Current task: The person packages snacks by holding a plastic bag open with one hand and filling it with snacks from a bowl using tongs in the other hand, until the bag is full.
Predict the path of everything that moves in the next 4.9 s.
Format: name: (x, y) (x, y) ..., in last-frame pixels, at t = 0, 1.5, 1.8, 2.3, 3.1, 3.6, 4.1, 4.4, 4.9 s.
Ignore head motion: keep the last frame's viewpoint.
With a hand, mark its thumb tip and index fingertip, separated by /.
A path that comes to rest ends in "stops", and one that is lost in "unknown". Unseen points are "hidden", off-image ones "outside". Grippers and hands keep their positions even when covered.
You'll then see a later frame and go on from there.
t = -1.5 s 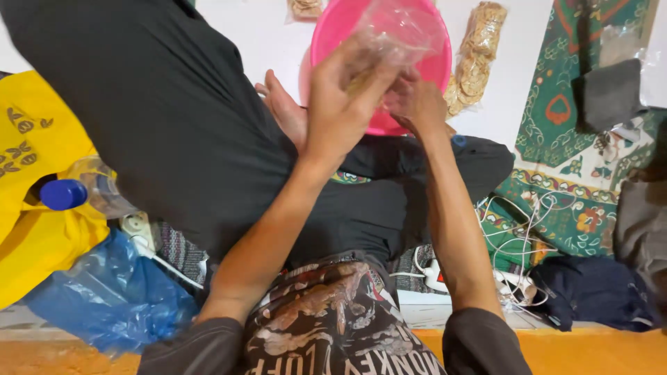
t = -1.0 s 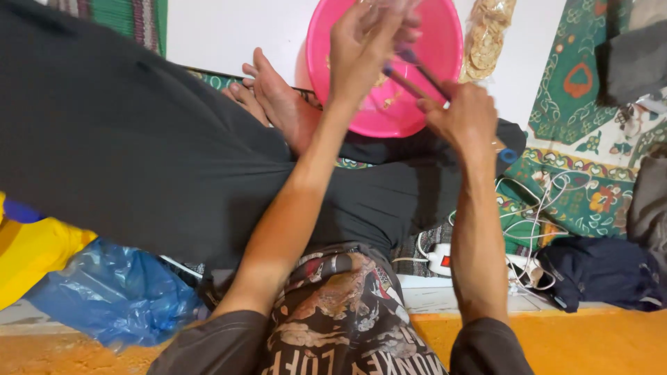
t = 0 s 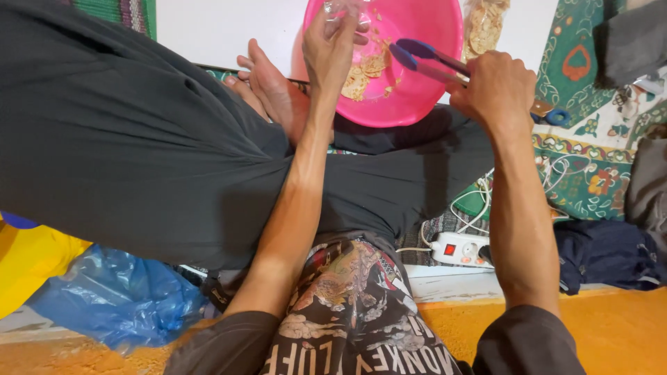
clear plastic snack bag: (342, 17) (349, 7) (348, 4) (347, 5) (354, 5) (377, 21) (376, 22) (384, 14) outside
blue-tipped metal tongs: (467, 77) (458, 73) (470, 70) (440, 77) (497, 73) (513, 77) (513, 78) (537, 73) (537, 62)
large irregular tempeh chip: hidden (370, 31) (375, 17) stops
left hand: (354, 8)/(353, 4) (355, 9)/(351, 4) (353, 10)/outside (353, 11)/(350, 14) (364, 11)/(362, 9) (393, 22)/outside (400, 34)/outside (400, 29)/outside (354, 2)/outside
right hand: (451, 84)/(474, 82) (447, 78)/(460, 68) (456, 79)/(477, 74) (423, 88)/(447, 80) (483, 83)/(497, 71) (499, 95)/(523, 84) (495, 100)/(542, 105) (524, 94)/(553, 82) (520, 82)/(568, 95)

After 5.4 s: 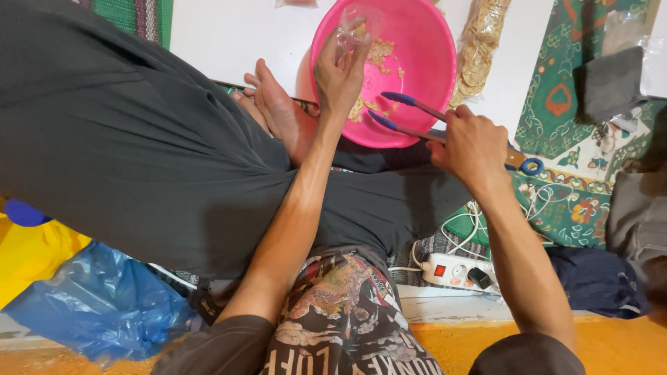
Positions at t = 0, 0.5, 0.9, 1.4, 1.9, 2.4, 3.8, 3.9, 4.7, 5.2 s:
clear plastic snack bag: (356, 30) (356, 31) (378, 46) (394, 70) (366, 40) (334, 27) (332, 29) (331, 29) (331, 28) (338, 34)
blue-tipped metal tongs: (448, 130) (456, 129) (550, 106) (523, 81) (575, 63) (442, 103) (409, 93) (412, 91) (411, 94) (468, 90)
left hand: (368, 39)/(362, 20) (368, 39)/(364, 24) (385, 54)/(387, 43) (409, 83)/(415, 54) (377, 48)/(364, 27) (336, 41)/(328, 15) (331, 43)/(327, 16) (329, 45)/(326, 17) (330, 41)/(327, 17) (346, 41)/(338, 13)
right hand: (429, 145)/(452, 125) (438, 136)/(449, 124) (533, 127)/(564, 90) (510, 101)/(525, 78) (543, 97)/(592, 34) (425, 116)/(443, 94) (391, 107)/(414, 88) (394, 105)/(420, 86) (398, 102)/(414, 90) (457, 100)/(468, 89)

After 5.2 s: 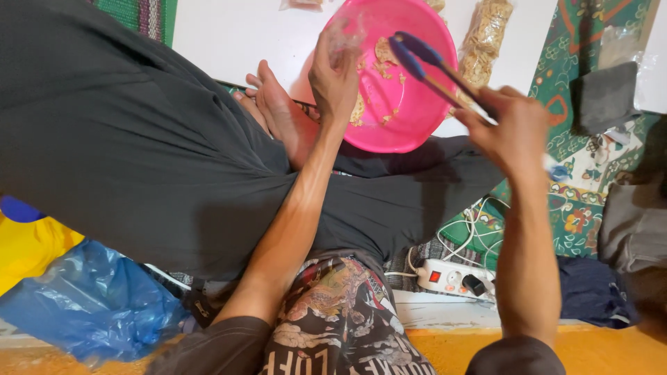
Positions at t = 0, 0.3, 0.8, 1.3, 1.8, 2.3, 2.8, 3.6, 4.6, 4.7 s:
clear plastic snack bag: (343, 42) (372, 48) (378, 54) (342, 39) (323, 37) (318, 40) (318, 39) (336, 30) (391, 59) (390, 61)
blue-tipped metal tongs: (469, 101) (520, 110) (523, 102) (456, 120) (412, 102) (422, 93) (412, 105) (427, 105) (513, 119) (514, 120)
left hand: (350, 48)/(344, 21) (372, 60)/(367, 28) (381, 59)/(380, 32) (344, 38)/(347, 29) (317, 34)/(322, 24) (317, 44)/(317, 40) (323, 49)/(318, 43) (341, 44)/(325, 27) (395, 64)/(395, 38) (393, 69)/(397, 38)
right hand: (458, 110)/(468, 100) (505, 127)/(535, 113) (500, 124)/(536, 87) (436, 128)/(465, 121) (393, 113)/(419, 103) (408, 109)/(428, 83) (399, 117)/(420, 102) (417, 112)/(424, 110) (499, 132)/(517, 120) (498, 135)/(517, 115)

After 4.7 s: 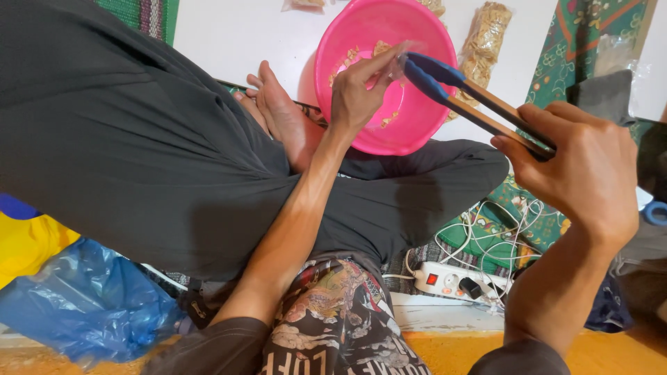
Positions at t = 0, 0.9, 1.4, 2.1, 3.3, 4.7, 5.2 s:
clear plastic snack bag: (391, 65) (372, 51) (340, 38) (319, 37) (325, 38) (386, 52) (367, 35)
blue-tipped metal tongs: (513, 125) (497, 120) (410, 114) (415, 109) (412, 105) (532, 107) (528, 116)
left hand: (394, 72)/(398, 42) (373, 69)/(369, 30) (341, 35)/(342, 20) (320, 31)/(309, 6) (336, 41)/(319, 15) (386, 68)/(386, 31) (375, 51)/(355, 24)
right hand: (497, 139)/(515, 119) (480, 132)/(495, 105) (393, 123)/(416, 115) (406, 114)/(415, 105) (401, 113)/(416, 99) (511, 128)/(543, 87) (513, 141)/(539, 102)

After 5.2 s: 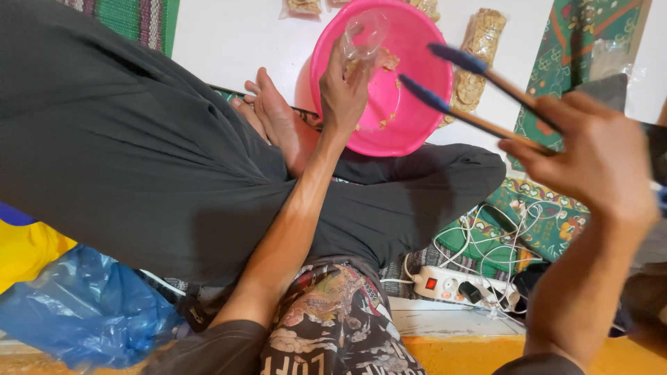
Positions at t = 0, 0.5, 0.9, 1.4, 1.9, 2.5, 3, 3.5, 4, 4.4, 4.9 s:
clear plastic snack bag: (363, 42) (326, 41) (324, 41) (321, 40) (322, 43) (323, 40) (327, 37) (323, 36) (324, 36) (327, 38) (329, 43)
blue-tipped metal tongs: (521, 120) (437, 106) (433, 106) (424, 104) (404, 94) (426, 102) (443, 105) (434, 98) (410, 119) (413, 113) (402, 103)
large irregular tempeh chip: (388, 60) (388, 60) (388, 60) (355, 55) (356, 58) (365, 49) (363, 59) (355, 59) stops
left hand: (370, 57)/(351, 30) (328, 45)/(329, 24) (320, 40)/(329, 23) (316, 43)/(337, 41) (317, 46)/(324, 27) (323, 43)/(328, 32) (330, 40)/(336, 41) (325, 38)/(328, 34) stops
right hand: (507, 144)/(532, 106) (425, 115)/(450, 104) (419, 117)/(444, 108) (413, 111)/(423, 110) (402, 95)/(402, 103) (418, 108)/(425, 111) (435, 111)/(437, 96) (427, 107)/(437, 104) (394, 129)/(423, 119) (403, 120)/(421, 113) (397, 104)/(394, 113)

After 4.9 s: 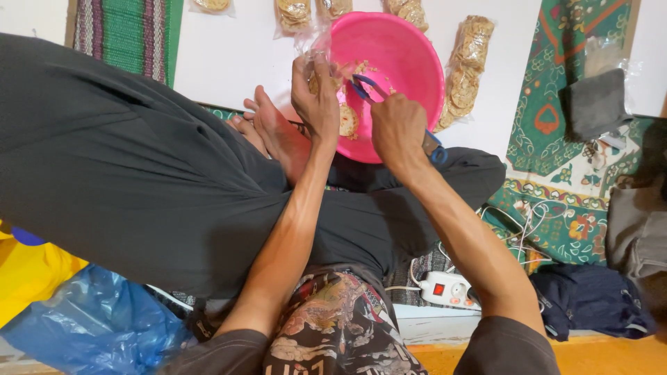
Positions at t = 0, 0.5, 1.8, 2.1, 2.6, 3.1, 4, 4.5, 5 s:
clear plastic snack bag: (319, 60) (317, 60) (337, 54) (327, 55) (326, 55) (349, 59) (375, 87) (386, 97) (379, 86)
blue-tipped metal tongs: (396, 112) (415, 103) (482, 109) (433, 127) (414, 126) (532, 111) (533, 77) (542, 105) (552, 91)
round tempeh chip: (347, 121) (347, 121) (347, 121) (347, 121) (347, 121) (396, 71) (382, 73) (387, 75) (391, 77)
left hand: (316, 59)/(321, 56) (317, 60)/(323, 59) (335, 65)/(334, 59) (327, 60)/(333, 58) (326, 62)/(332, 58) (349, 65)/(349, 61) (391, 93)/(387, 95) (395, 106)/(398, 75) (382, 87)/(391, 74)
right hand: (391, 113)/(389, 122) (405, 107)/(426, 111) (462, 124)/(472, 99) (413, 137)/(440, 130) (414, 137)/(416, 134) (500, 123)/(514, 92) (525, 99)/(532, 68) (513, 100)/(507, 100) (527, 112)/(543, 67)

